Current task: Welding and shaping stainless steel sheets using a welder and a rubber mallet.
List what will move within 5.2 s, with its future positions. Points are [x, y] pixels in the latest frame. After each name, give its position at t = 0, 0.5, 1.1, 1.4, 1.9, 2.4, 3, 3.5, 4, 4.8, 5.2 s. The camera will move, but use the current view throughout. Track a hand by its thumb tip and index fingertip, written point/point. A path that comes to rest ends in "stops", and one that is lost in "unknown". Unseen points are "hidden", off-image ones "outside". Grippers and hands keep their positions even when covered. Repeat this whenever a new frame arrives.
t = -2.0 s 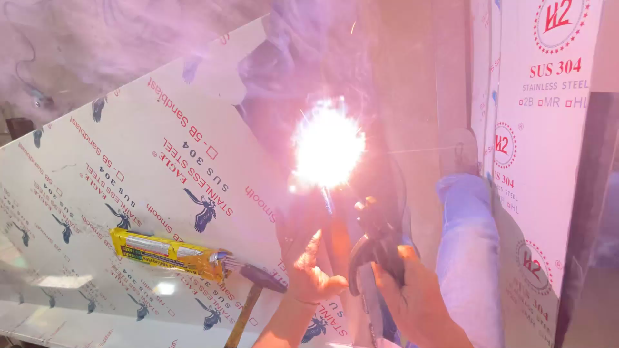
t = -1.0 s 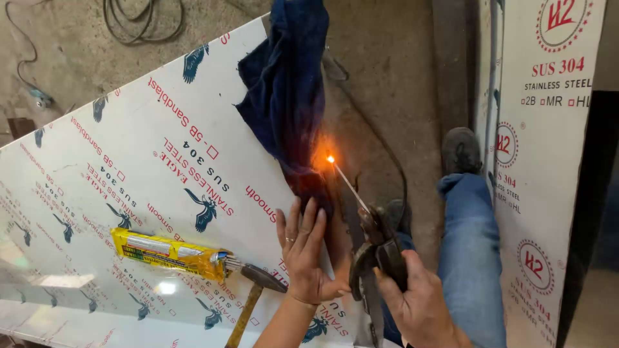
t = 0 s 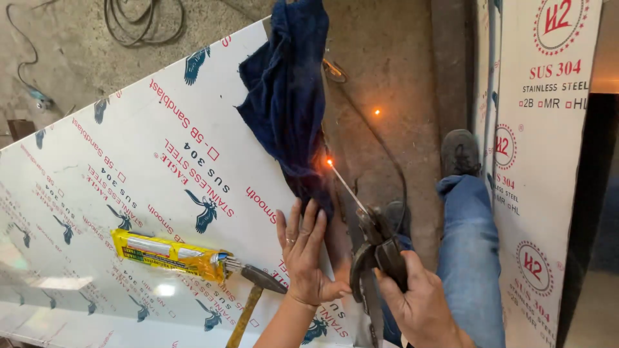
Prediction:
left hand: [352, 286]/[320, 210] [353, 288]/[320, 211] [352, 289]/[323, 223] [355, 288]/[318, 210] stops

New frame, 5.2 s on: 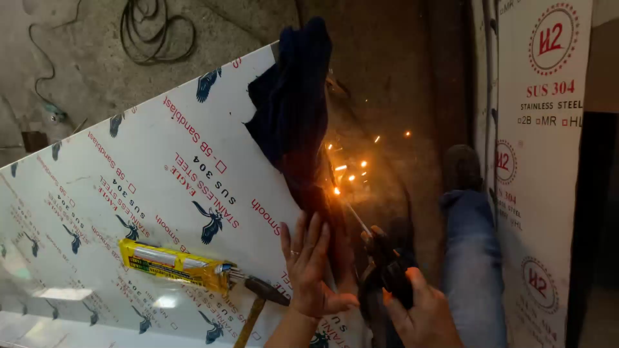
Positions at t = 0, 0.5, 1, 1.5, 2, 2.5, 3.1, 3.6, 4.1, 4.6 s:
black welding electrode holder: [389, 268] [388, 267] [388, 268] [387, 272] [388, 271] [390, 271] [388, 269] [399, 273] [411, 278] [456, 290]
left hand: [358, 297]/[324, 222] [358, 296]/[324, 228] [360, 296]/[323, 219] [356, 300]/[325, 225] [359, 300]/[322, 222] [361, 297]/[324, 219] [360, 294]/[324, 219] [359, 294]/[323, 226] [359, 282]/[324, 220] [349, 253]/[327, 221]
right hand: [388, 294]/[394, 275] [390, 291]/[401, 270] [388, 292]/[396, 278] [388, 296]/[399, 278] [386, 294]/[395, 282] [393, 298]/[398, 279] [389, 292]/[397, 279] [400, 302]/[392, 292] [400, 295]/[408, 288] [435, 304]/[433, 308]

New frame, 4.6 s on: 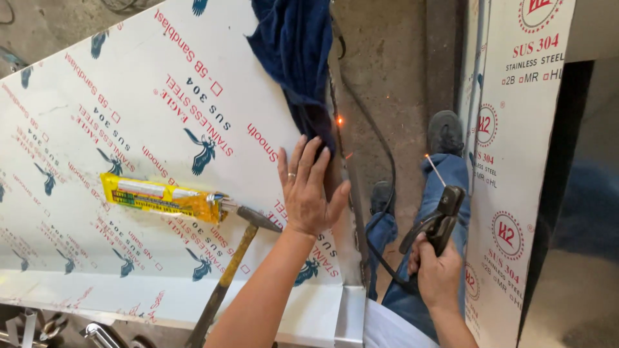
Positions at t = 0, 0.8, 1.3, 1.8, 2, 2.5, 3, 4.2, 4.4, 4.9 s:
black welding electrode holder: [441, 224] [440, 242] [449, 235] [450, 229] [451, 228] [451, 230] [452, 226] [457, 241] [456, 248] [454, 278]
dark blue cloth: [295, 56] [310, 82] [318, 100] [321, 111] [322, 114] [323, 121] [321, 127] [307, 143] [312, 147] [312, 148]
left hand: [347, 181]/[326, 151] [333, 174]/[327, 163] [325, 171]/[324, 154] [326, 178]/[320, 154] [328, 179]/[324, 158] [328, 185]/[321, 161] [316, 174]/[321, 150] [335, 199]/[332, 175] [339, 210]/[334, 185] [336, 209]/[330, 183]
right hand: [421, 237]/[420, 242] [424, 248]/[422, 257] [431, 240]/[430, 249] [430, 236]/[431, 246] [432, 236]/[431, 244] [432, 238]/[432, 245] [434, 237]/[432, 243] [436, 250]/[434, 253] [433, 260]/[431, 260] [427, 289]/[429, 292]

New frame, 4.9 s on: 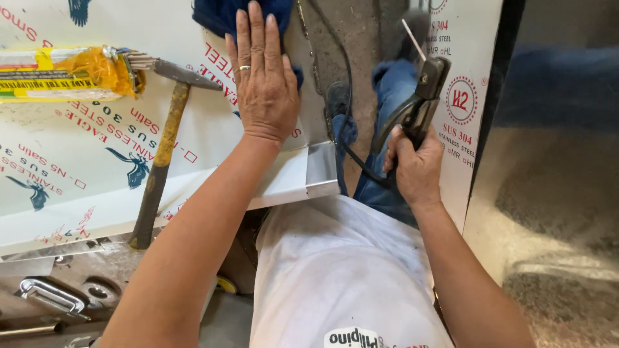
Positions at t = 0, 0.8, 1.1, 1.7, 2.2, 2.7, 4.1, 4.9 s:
black welding electrode holder: [422, 106] [405, 107] [412, 106] [417, 46] [397, 47] [420, 69] [450, 75] outside
dark blue cloth: [244, 17] [261, 9] [261, 7] outside outside outside outside outside
left hand: [282, 59]/[267, 15] [277, 66]/[277, 24] [277, 62]/[276, 21] [249, 68]/[229, 25] [251, 73]/[243, 31] [258, 43]/outside [260, 8]/outside [260, 13]/outside
right hand: [396, 129]/[398, 133] [386, 137]/[392, 137] [391, 139]/[394, 141] [402, 83]/[408, 87] [406, 82]/[395, 68] [418, 100]/[412, 97] [439, 109]/[434, 102] outside

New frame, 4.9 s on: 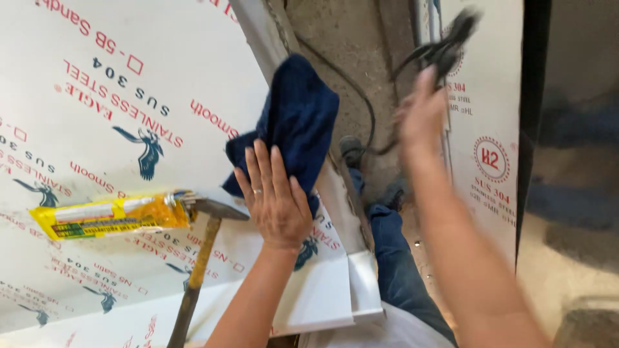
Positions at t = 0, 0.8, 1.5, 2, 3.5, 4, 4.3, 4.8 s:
black welding electrode holder: [441, 56] outside [212, 22] outside stops
dark blue cloth: [288, 130] [258, 130] [257, 168] outside stops
rubber mallet with yellow handle: hidden hidden hidden hidden outside outside outside [278, 215]
left hand: [292, 180]/[270, 149] [293, 179]/[273, 148] [308, 171]/[294, 140] [137, 297]/[136, 290] outside outside unknown
right hand: [430, 70]/[421, 94] outside [255, 39]/[231, 2] [75, 245]/[63, 229] unknown

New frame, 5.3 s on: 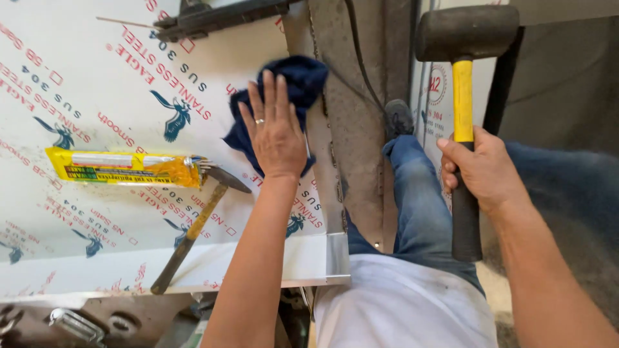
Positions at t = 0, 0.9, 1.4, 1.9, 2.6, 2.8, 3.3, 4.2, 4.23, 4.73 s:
dark blue cloth: [278, 104] [275, 89] [276, 95] [269, 118] [287, 112] [287, 114] [294, 137] [301, 144] [303, 144] [301, 150]
rubber mallet with yellow handle: [464, 111] [486, 96] [460, 137] [447, 177] [418, 170] [439, 186] [389, 172] [438, 180] [412, 185] [451, 247]
left hand: [291, 108]/[279, 78] [287, 86]/[267, 59] [287, 84]/[268, 55] [291, 81]/[276, 62] [298, 102]/[291, 73] [301, 108]/[302, 78] [306, 136]/[296, 105] [302, 120]/[293, 88] [303, 119]/[294, 88] [313, 148]/[313, 118]
right hand: [439, 142]/[445, 148] [458, 106]/[466, 111] [438, 151]/[446, 155] [424, 185]/[432, 188] [396, 189]/[401, 192] [424, 203]/[429, 202] [373, 199]/[378, 195] [411, 194]/[416, 199] [390, 203]/[395, 207] [432, 258]/[436, 260]

